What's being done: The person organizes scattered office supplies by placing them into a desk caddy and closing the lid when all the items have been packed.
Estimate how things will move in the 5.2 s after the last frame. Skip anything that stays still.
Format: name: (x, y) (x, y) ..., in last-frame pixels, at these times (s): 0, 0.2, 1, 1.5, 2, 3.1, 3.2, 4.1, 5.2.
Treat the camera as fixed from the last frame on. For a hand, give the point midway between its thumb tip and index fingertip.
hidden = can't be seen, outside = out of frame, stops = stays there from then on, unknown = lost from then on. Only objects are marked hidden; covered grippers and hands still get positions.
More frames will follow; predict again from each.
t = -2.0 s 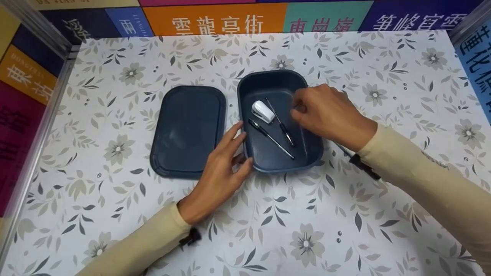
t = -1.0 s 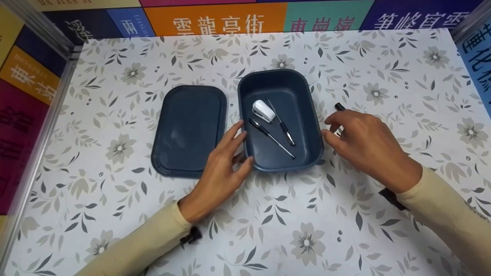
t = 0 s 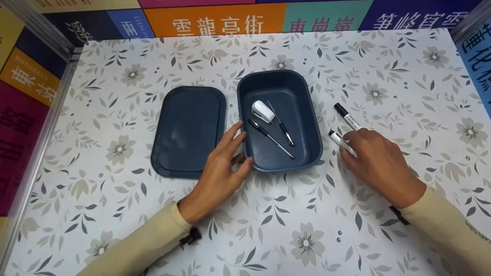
white marker with black cap: (345, 145) (345, 146) (346, 140) (340, 128) (323, 119) (292, 106) (290, 106) (287, 100) (287, 116)
right hand: (349, 141) (351, 143) (354, 142) (348, 130) (333, 123) (305, 109) (304, 109) (299, 101) (296, 96)

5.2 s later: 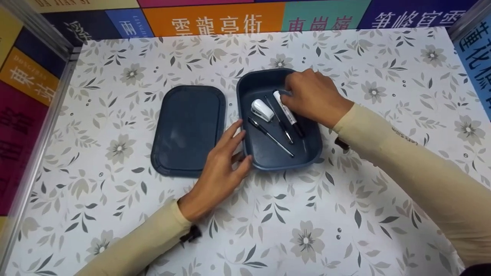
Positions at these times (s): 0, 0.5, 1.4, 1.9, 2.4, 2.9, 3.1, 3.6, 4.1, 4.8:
white marker with black cap: (342, 110) (342, 110) (342, 110) (342, 110) (350, 119) (352, 119) (351, 116) (344, 110) (331, 108) (313, 109)
right hand: (295, 94) (297, 96) (328, 97) (348, 109) (353, 116) (356, 116) (355, 114) (348, 106) (335, 102) (317, 104)

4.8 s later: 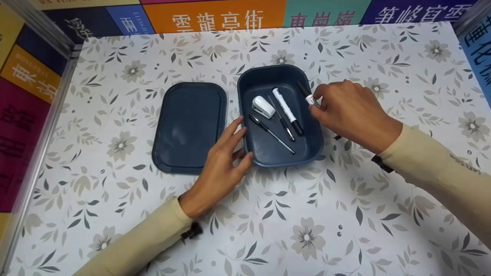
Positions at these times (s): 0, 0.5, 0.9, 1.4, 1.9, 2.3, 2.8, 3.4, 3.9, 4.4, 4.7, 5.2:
white marker with black cap: (314, 104) (298, 106) (285, 110) (268, 120) (261, 129) (266, 143) stops
left hand: (253, 137) (254, 137) (254, 137) (254, 138) (254, 137) (254, 137) (254, 135) (251, 139) (229, 143) (200, 149) (184, 150) (168, 152)
right hand: (318, 100) (311, 106) (297, 109) (282, 120) (277, 128) (279, 127) (295, 129) (279, 136) (247, 149) (224, 166) stops

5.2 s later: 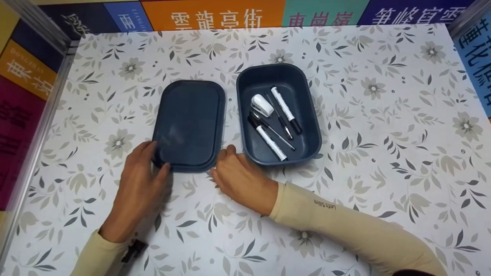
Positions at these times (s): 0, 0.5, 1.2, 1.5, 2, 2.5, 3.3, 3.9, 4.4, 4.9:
dark blue plastic lid: (189, 126) (189, 126) (186, 128) (185, 126) (179, 116) (182, 109) (209, 109) (238, 108) (262, 106) (282, 106)
left hand: (167, 150) (165, 153) (162, 152) (157, 148) (147, 142) (152, 142) (178, 144) (206, 141) (229, 139) (247, 138)
right hand: (224, 162) (221, 161) (219, 161) (218, 157) (216, 151) (220, 143) (250, 142) (279, 142) (303, 143) (324, 143)

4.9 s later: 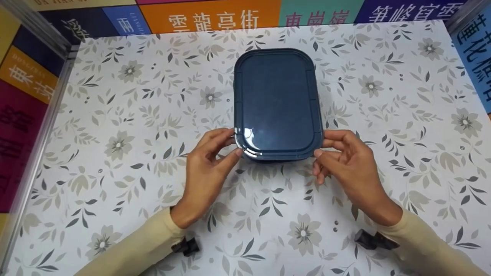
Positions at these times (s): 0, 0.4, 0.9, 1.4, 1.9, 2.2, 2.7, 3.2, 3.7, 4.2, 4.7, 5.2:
dark blue plastic lid: (278, 105) (286, 102) (297, 95) (306, 91) (300, 86) (291, 86) (278, 79) (267, 80) (270, 89) (275, 91) (270, 92) (274, 92)
left hand: (244, 137) (251, 135) (258, 129) (268, 133) (280, 130) (289, 121) (291, 95) (273, 77) (262, 81) (249, 87) (237, 91) (237, 93)
right hand: (320, 142) (329, 140) (343, 131) (351, 117) (344, 113) (331, 119) (304, 128) (285, 131) (275, 136) (269, 141) (316, 98) (316, 94)

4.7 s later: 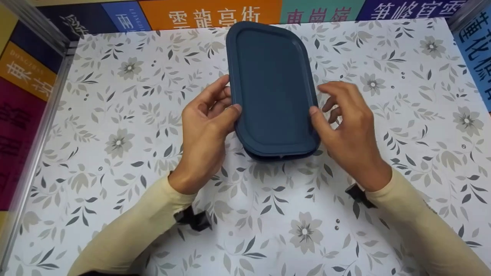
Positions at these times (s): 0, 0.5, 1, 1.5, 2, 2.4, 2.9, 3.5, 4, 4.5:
dark blue plastic lid: (272, 90) (277, 89) (281, 99) (281, 106) (277, 107) stops
left hand: (239, 89) (239, 90) (244, 103) (246, 111) stops
right hand: (319, 95) (318, 92) (325, 98) (322, 107) (318, 108) (315, 107) (315, 109) (314, 110) (313, 110) (317, 103)

